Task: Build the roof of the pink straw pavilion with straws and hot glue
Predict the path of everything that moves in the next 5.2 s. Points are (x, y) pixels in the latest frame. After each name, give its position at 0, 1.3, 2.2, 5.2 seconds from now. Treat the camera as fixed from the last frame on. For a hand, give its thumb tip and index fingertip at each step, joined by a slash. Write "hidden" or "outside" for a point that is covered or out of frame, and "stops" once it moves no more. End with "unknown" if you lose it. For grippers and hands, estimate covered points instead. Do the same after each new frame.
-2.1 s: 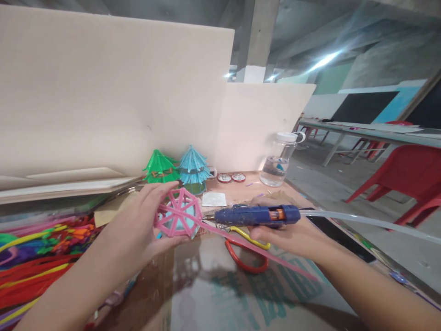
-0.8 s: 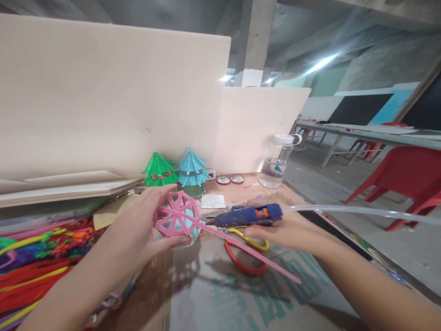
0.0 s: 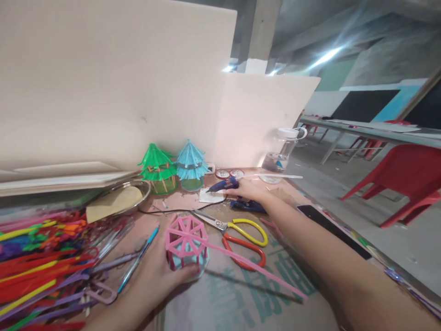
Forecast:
pink straw pavilion frame: (187, 243) (189, 265) (190, 261) (193, 265)
blue hot glue gun: (225, 185) (230, 197) stops
right hand: (224, 193)/(228, 193) (215, 260)/(218, 259) (230, 253)/(218, 258) (213, 253)/(204, 248)

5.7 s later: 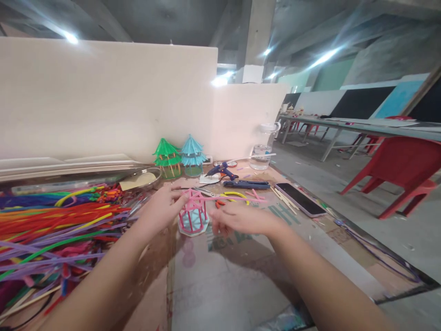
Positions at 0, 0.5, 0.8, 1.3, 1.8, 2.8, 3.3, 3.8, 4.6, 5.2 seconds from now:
pink straw pavilion frame: (193, 213) (187, 202) (187, 203) (191, 202) (188, 203) (190, 205) (186, 205) (186, 204) (188, 204) (196, 206)
left hand: (189, 194)/(192, 198) (177, 198)/(177, 207) (179, 198)/(186, 207) (186, 206)/(186, 213) (183, 203)/(184, 212) (191, 206)/(184, 214) (188, 205)/(182, 212) (187, 207)/(183, 212) (186, 205)/(181, 210) (187, 206)/(189, 203)
right hand: (206, 213)/(220, 237) (201, 195)/(205, 199) (197, 201)/(203, 205) (201, 201)/(204, 204) (199, 203)/(195, 201) (197, 211)/(193, 211) (193, 214)/(189, 209) (197, 207)/(199, 212) (200, 209)/(194, 206) (200, 206)/(196, 209)

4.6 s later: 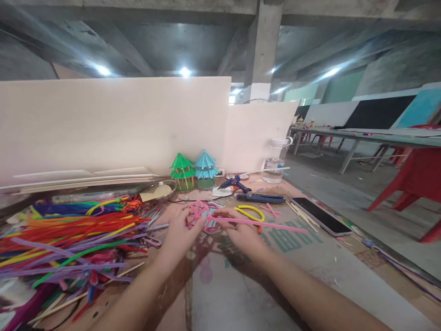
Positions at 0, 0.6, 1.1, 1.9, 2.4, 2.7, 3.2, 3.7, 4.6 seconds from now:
pink straw pavilion frame: (205, 216) (213, 218) (212, 218) (211, 222) (211, 223) (212, 224) (215, 219) stops
left hand: (204, 216)/(199, 221) (205, 217)/(207, 215) (207, 220)/(208, 216) (194, 211)/(200, 215) (206, 220)/(213, 218) (203, 216)/(210, 215) (206, 219)/(212, 220) (207, 220)/(213, 220) (187, 208)/(185, 207)
right hand: (217, 222)/(211, 217) (217, 218)/(213, 221) (216, 221)/(209, 224) (220, 216)/(215, 221) (216, 218)/(210, 220) (218, 223)/(207, 224) (220, 224)/(206, 223) (220, 223)/(208, 225) (225, 212)/(220, 215)

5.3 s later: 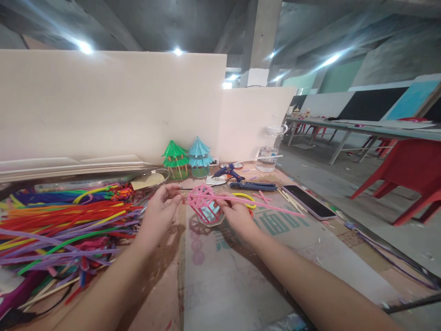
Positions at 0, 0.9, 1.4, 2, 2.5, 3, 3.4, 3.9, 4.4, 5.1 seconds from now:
pink straw pavilion frame: (206, 205) (203, 209) (202, 210) (195, 209) (197, 209) (195, 209) (197, 206) (203, 208) (206, 207) (205, 210)
left hand: (182, 195)/(177, 191) (174, 195)/(176, 194) (187, 212)/(179, 189) (197, 214)/(193, 196) (198, 215)/(194, 196) (200, 213)/(192, 195) (195, 211)/(187, 183) (195, 204)/(201, 199) (200, 210)/(209, 205) (198, 210)/(206, 209)
right hand: (216, 199)/(211, 201) (212, 201)/(211, 205) (210, 202)/(211, 209) (204, 210)/(204, 202) (209, 197)/(216, 202) (204, 204)/(205, 203) (211, 204)/(206, 204) (208, 205)/(203, 209) (209, 206)/(201, 209) (207, 209)/(199, 211)

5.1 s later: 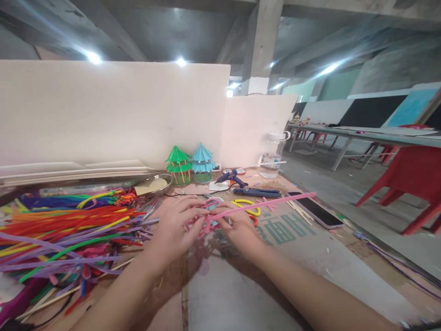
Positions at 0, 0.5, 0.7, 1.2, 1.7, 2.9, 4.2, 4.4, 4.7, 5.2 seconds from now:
pink straw pavilion frame: (210, 216) (208, 216) (208, 216) (211, 213) (209, 216) (209, 215) (203, 211) (205, 212) (205, 213) (211, 204)
left hand: (204, 216)/(211, 215) (197, 209)/(204, 210) (202, 214)/(207, 215) (201, 214)/(206, 219) (203, 213)/(206, 216) (205, 208)/(205, 209) (204, 218)/(206, 202) (206, 221)/(206, 203) (206, 221)/(205, 202) (201, 209)/(197, 190)
right hand: (213, 215)/(204, 217) (214, 212)/(206, 213) (214, 213)/(205, 214) (212, 214)/(204, 216) (213, 216)/(204, 217) (213, 215)/(207, 219) (220, 202)/(219, 202) (219, 202)/(220, 204) (225, 197)/(219, 204) (218, 204)/(217, 209)

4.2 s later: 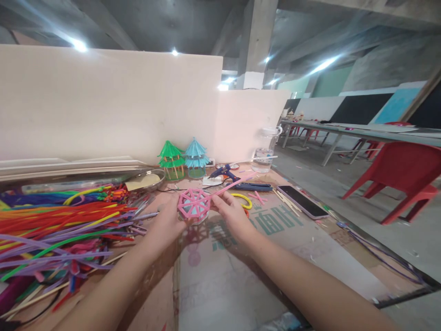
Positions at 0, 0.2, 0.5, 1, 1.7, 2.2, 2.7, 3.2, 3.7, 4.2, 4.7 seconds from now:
pink straw pavilion frame: (194, 206) (195, 207) (196, 207) (202, 199) (199, 207) (197, 208) (198, 209) (196, 207) (199, 207) stops
left hand: (195, 213)/(197, 197) (197, 216)/(198, 198) (197, 216)/(196, 197) (192, 204)/(188, 186) (192, 205)/(197, 205) (194, 207)/(196, 214) (194, 205)/(198, 208) (178, 195)/(183, 204) (167, 195)/(171, 201) (171, 196)/(174, 197) (181, 197)/(178, 196)
right hand: (210, 196)/(210, 197) (209, 196)/(211, 199) (215, 192)/(210, 199) (209, 199)/(208, 204) (203, 208)/(195, 213) (206, 213)/(192, 214) (204, 209)/(194, 211) (205, 207)/(199, 212) (210, 204)/(204, 208) (212, 201)/(208, 206) (212, 201)/(207, 206)

